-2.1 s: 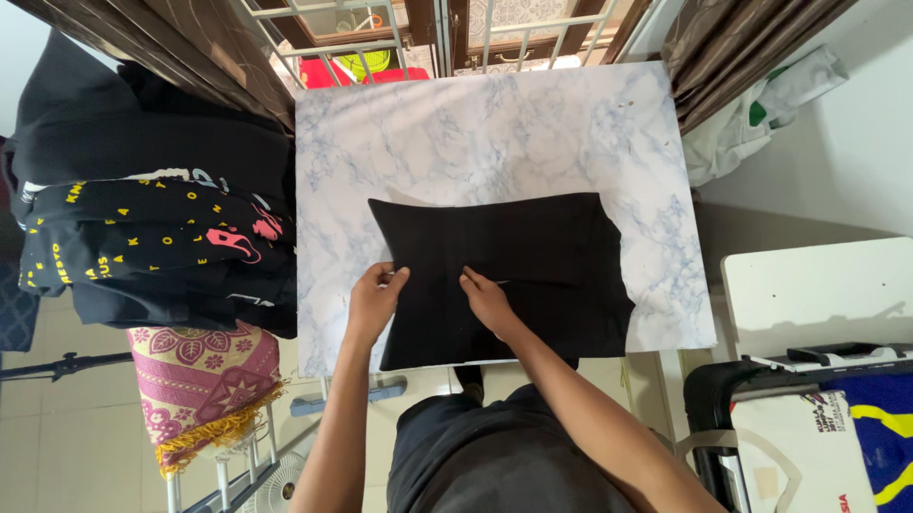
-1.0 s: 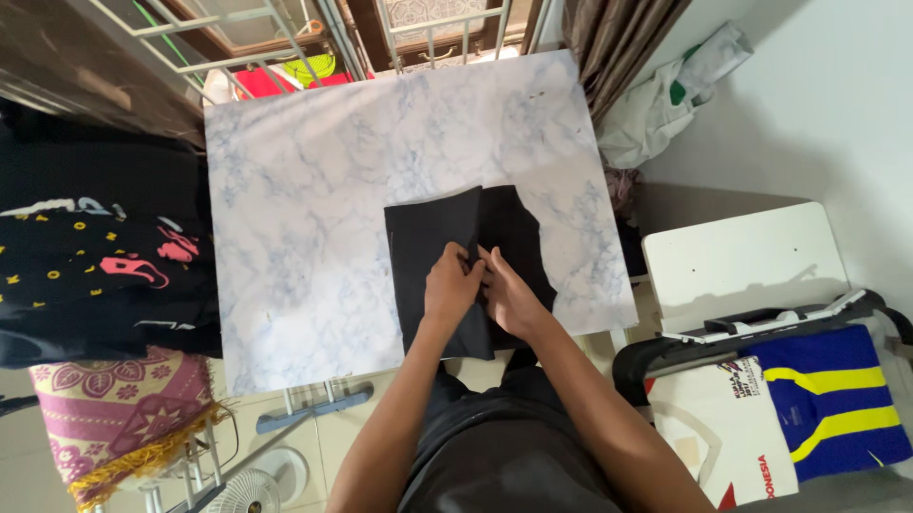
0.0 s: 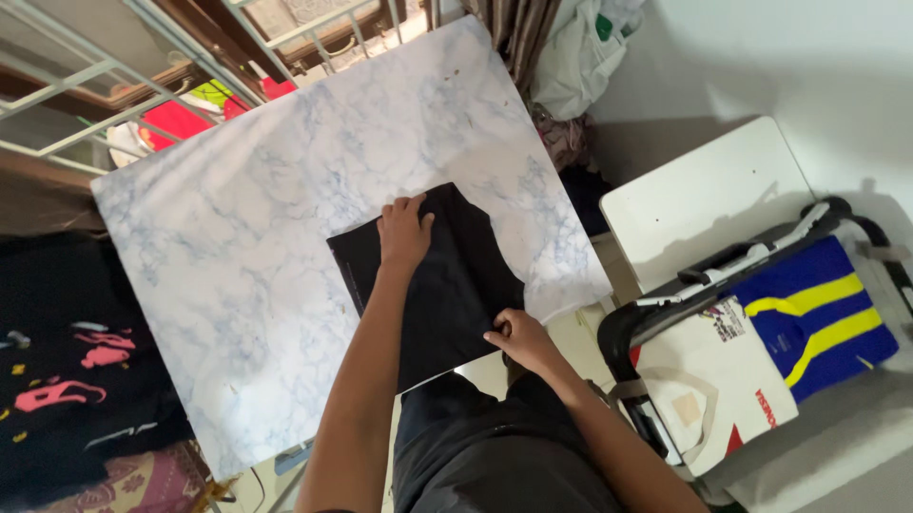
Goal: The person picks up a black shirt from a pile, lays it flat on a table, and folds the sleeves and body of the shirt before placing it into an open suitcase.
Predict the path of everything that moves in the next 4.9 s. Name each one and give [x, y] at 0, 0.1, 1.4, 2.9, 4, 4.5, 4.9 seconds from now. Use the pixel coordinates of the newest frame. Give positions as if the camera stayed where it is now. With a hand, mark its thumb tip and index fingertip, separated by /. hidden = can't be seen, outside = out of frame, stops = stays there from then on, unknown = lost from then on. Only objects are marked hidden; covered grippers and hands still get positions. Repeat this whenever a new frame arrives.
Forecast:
black T-shirt with purple print: [427, 282] [425, 280] [430, 280] [430, 282] [285, 173] [330, 273] [340, 290]
left hand: [431, 216]/[423, 194] [431, 213]/[426, 195] [442, 194]/[436, 182] [445, 208]/[434, 198] [192, 212]/[185, 190] [263, 350]/[260, 335] [265, 374]/[271, 353]
right hand: [487, 337]/[499, 328] [488, 338]/[498, 327] [505, 330]/[513, 330] [494, 326]/[515, 318] [384, 175]/[377, 152] [426, 301]/[411, 285] [418, 315]/[420, 305]

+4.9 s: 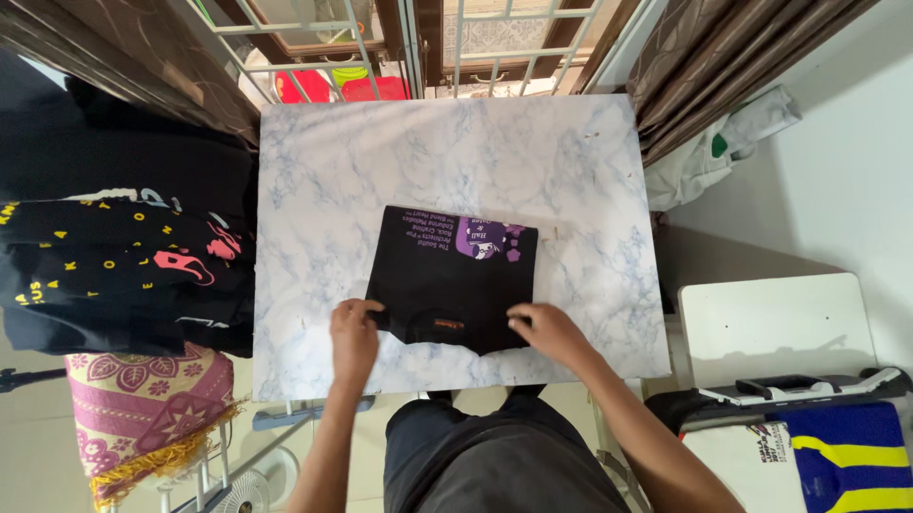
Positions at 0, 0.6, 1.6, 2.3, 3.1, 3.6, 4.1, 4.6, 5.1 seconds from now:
black T-shirt with purple print: [454, 278] [452, 278] [485, 325] [485, 326] [481, 293] [472, 292] stops
left hand: [365, 325]/[380, 309] [504, 352]/[501, 323] [449, 321]/[440, 293] [409, 283]/[399, 286] [411, 294]/[395, 282] [459, 323]/[439, 298] stops
right hand: [514, 325]/[513, 318] [468, 283]/[442, 268] [522, 339]/[521, 332] [562, 272]/[568, 273] [561, 284]/[572, 273] [459, 331]/[460, 304] [471, 333]/[474, 299] [511, 319]/[527, 287] [524, 316]/[533, 279]

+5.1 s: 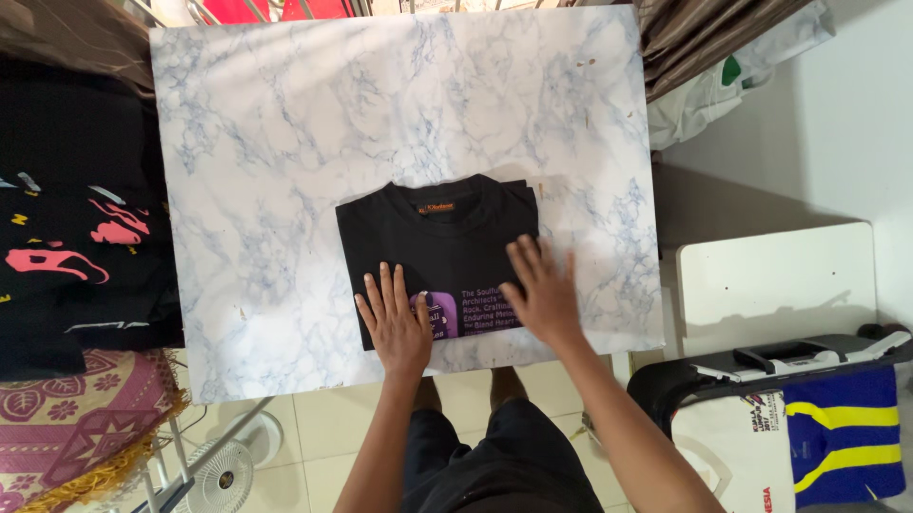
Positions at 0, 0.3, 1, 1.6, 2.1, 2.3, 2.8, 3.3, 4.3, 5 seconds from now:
left hand: [421, 294]/[396, 267] [403, 266]/[390, 242] [405, 214]/[383, 179] [418, 219]/[389, 183] [416, 217]/[377, 179] [406, 217]/[368, 182] [401, 255]/[371, 226] [426, 303]/[405, 272] [381, 279]/[349, 274] [375, 267]/[375, 281]
right hand: [500, 288]/[511, 245] [494, 264]/[515, 227] [472, 215]/[493, 177] [459, 219]/[483, 171] [458, 219]/[482, 173] [456, 231]/[478, 186] [488, 269]/[495, 231] [456, 319]/[454, 277] [523, 283]/[545, 270] [520, 284]/[518, 280]

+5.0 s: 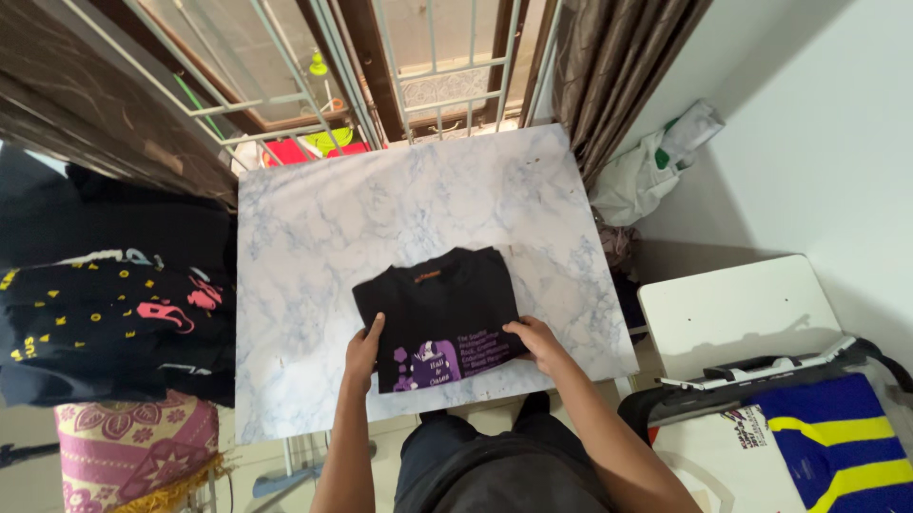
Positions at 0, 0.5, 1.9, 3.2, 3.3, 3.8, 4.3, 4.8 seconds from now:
black T-shirt with purple print: [439, 318] [436, 323] [691, 363] [684, 263] [680, 266] [671, 277] [669, 277] [673, 286]
left hand: [381, 317]/[384, 333] [384, 317]/[385, 320] [653, 338]/[636, 319] [641, 236]/[638, 226] [638, 239]/[634, 228] [630, 248]/[625, 238] [628, 247]/[619, 229] [620, 285]/[617, 246]
right hand: [506, 325]/[507, 325] [496, 335]/[507, 330] [755, 418]/[744, 404] [746, 297]/[736, 290] [742, 298]/[731, 291] [731, 304]/[722, 300] [727, 306]/[721, 301] [702, 338]/[740, 334]

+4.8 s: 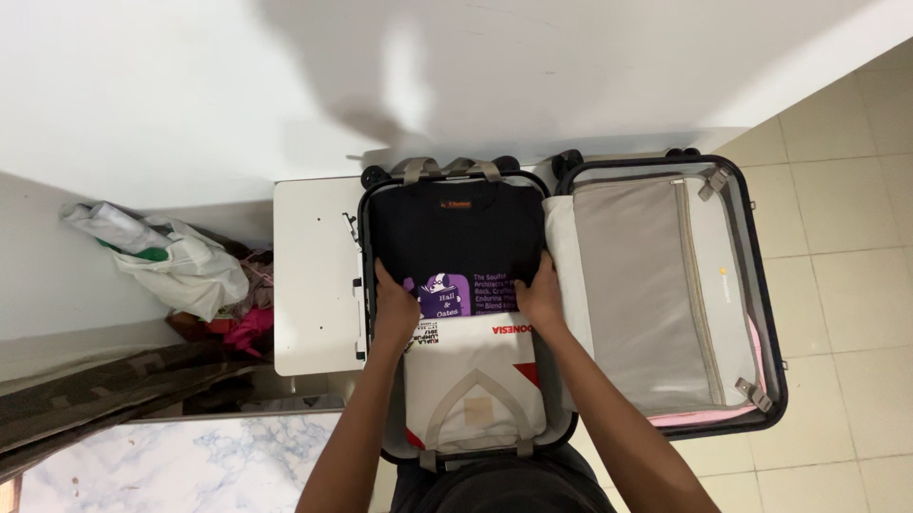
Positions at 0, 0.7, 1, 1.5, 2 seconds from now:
black T-shirt with purple print: [458, 251] [494, 243] [514, 241] stops
left hand: [405, 295]/[373, 257] [464, 249]/[458, 219] [479, 217]/[478, 181] [506, 210]/[495, 178] [501, 208]/[494, 190]
right hand: [518, 282]/[547, 251] [526, 259]/[544, 227] [536, 215]/[556, 187] [532, 210]/[553, 182] [531, 207]/[546, 182]

